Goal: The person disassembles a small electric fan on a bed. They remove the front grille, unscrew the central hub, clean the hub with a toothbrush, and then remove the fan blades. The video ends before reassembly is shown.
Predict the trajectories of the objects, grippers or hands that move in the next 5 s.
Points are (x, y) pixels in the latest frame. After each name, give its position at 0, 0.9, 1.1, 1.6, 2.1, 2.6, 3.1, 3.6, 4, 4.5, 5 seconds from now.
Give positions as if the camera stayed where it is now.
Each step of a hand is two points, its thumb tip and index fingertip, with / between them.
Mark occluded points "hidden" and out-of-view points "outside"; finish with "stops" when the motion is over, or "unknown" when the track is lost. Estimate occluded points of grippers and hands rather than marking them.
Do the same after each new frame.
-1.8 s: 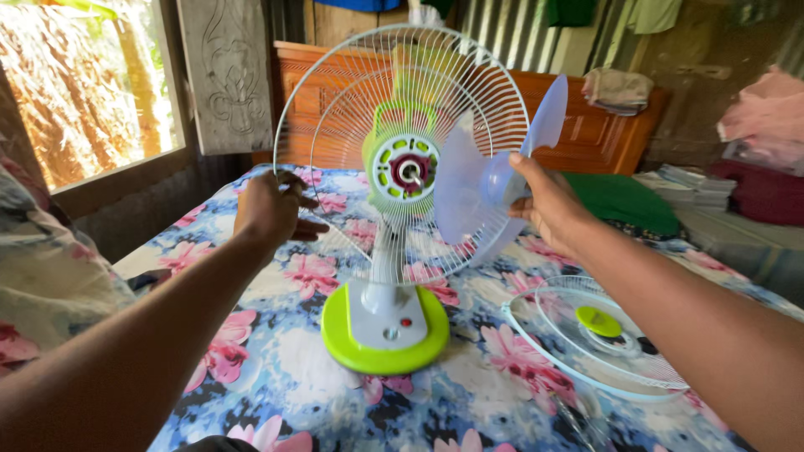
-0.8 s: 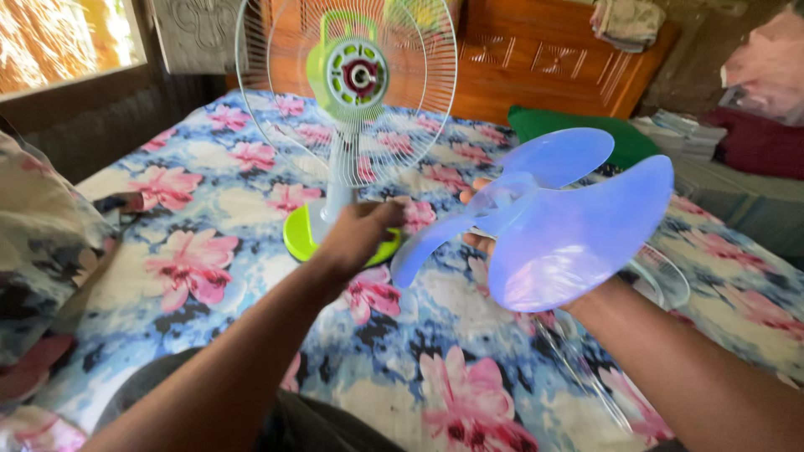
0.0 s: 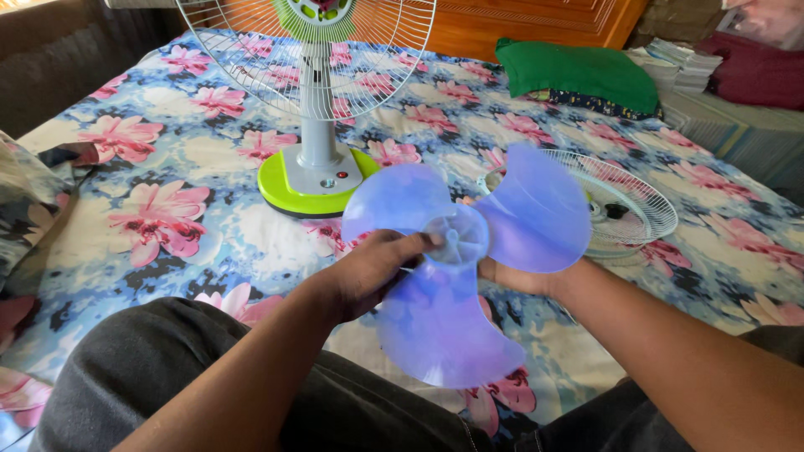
translucent blue fan blade: (455, 239) (406, 195) (404, 196) (412, 196) (404, 188) (395, 178) (388, 173) (397, 178) (402, 196) (414, 209) (417, 233)
clear purple toothbrush: hidden (482, 187) (458, 212) (450, 216) (500, 214) (484, 227) (436, 207) (434, 214) (434, 264) (495, 239) (471, 243)
left hand: (437, 235)/(447, 258) (413, 217)/(420, 223) (409, 218)/(417, 216) (413, 220)/(423, 229) (400, 215)/(418, 212) (395, 202)/(410, 201) (395, 192)/(411, 193) (405, 197)/(423, 207) (413, 214)/(424, 230) (417, 215)/(407, 215) (414, 236)/(405, 234)
right hand: (472, 214)/(449, 224) (502, 193)/(486, 172) (475, 221)/(458, 203) (457, 226)/(443, 204) (504, 194)/(476, 187) (480, 210)/(452, 205) (445, 222)/(438, 193) (440, 220)/(436, 196) (433, 249)/(428, 231) (478, 212)/(465, 202) (478, 240)/(460, 233)

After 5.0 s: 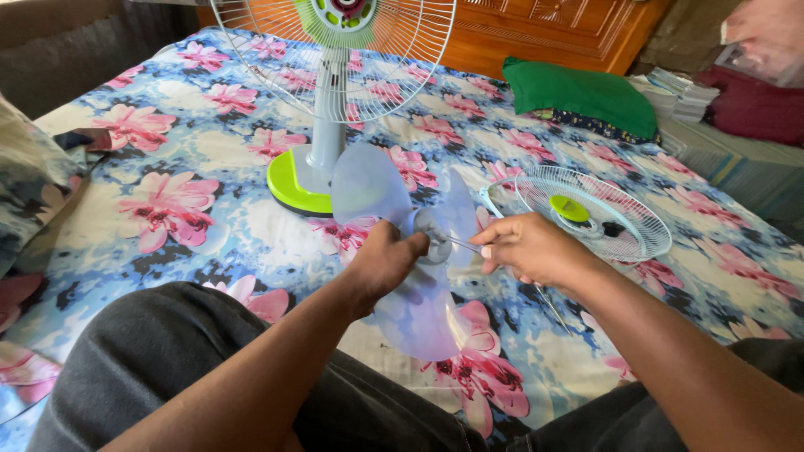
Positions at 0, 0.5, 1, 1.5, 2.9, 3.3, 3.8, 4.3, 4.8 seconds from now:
translucent blue fan blade: (427, 239) (422, 239) (427, 248) (425, 251) (420, 248) (419, 244) (426, 230) (425, 215) (427, 184)
clear purple toothbrush: (482, 251) (504, 215) (484, 259) (480, 255) (478, 255) (501, 211) (487, 221) (496, 208) (512, 177)
left hand: (425, 242)/(414, 240) (420, 235)/(415, 243) (426, 248)/(423, 248) (428, 246)/(419, 243) (419, 244)/(418, 248) (416, 238)/(419, 247) (414, 231)/(421, 238) (408, 219)/(439, 220) (415, 202)/(440, 204)
right hand: (487, 249)/(469, 242) (508, 212)/(490, 198) (480, 257)/(464, 252) (485, 255)/(469, 250) (479, 254)/(466, 246) (503, 204)/(495, 192) (487, 228)/(488, 209) (497, 202)/(487, 201) (516, 173)/(505, 168)

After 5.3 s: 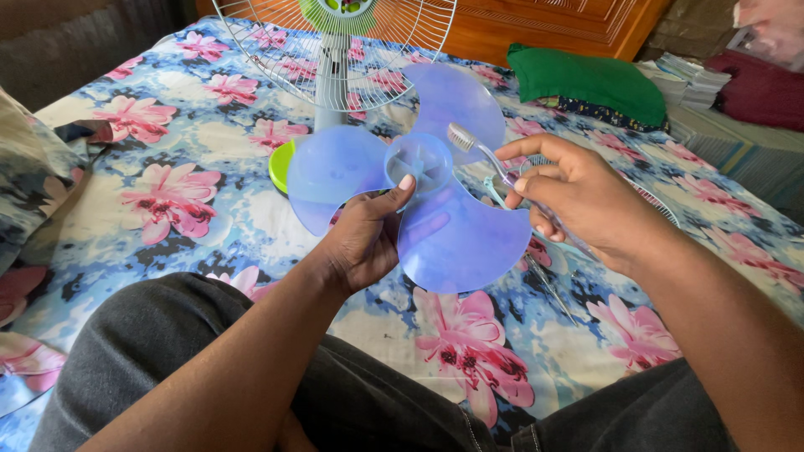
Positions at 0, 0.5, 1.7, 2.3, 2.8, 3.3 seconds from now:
translucent blue fan blade: (418, 167) (420, 171) (420, 202) (405, 200) (411, 171) (401, 208)
clear purple toothbrush: (510, 180) (492, 202) (504, 246) (458, 247) (478, 238) (463, 272)
left hand: (408, 178)/(433, 178) (418, 187)/(435, 196) (419, 213)/(418, 226) (417, 218)/(408, 220) (411, 190)/(417, 200) (412, 224)/(409, 221)
right hand: (520, 183)/(500, 160) (500, 217)/(481, 193) (502, 238)/(472, 235) (463, 250)/(439, 233) (475, 232)/(449, 220) (461, 258)/(435, 248)

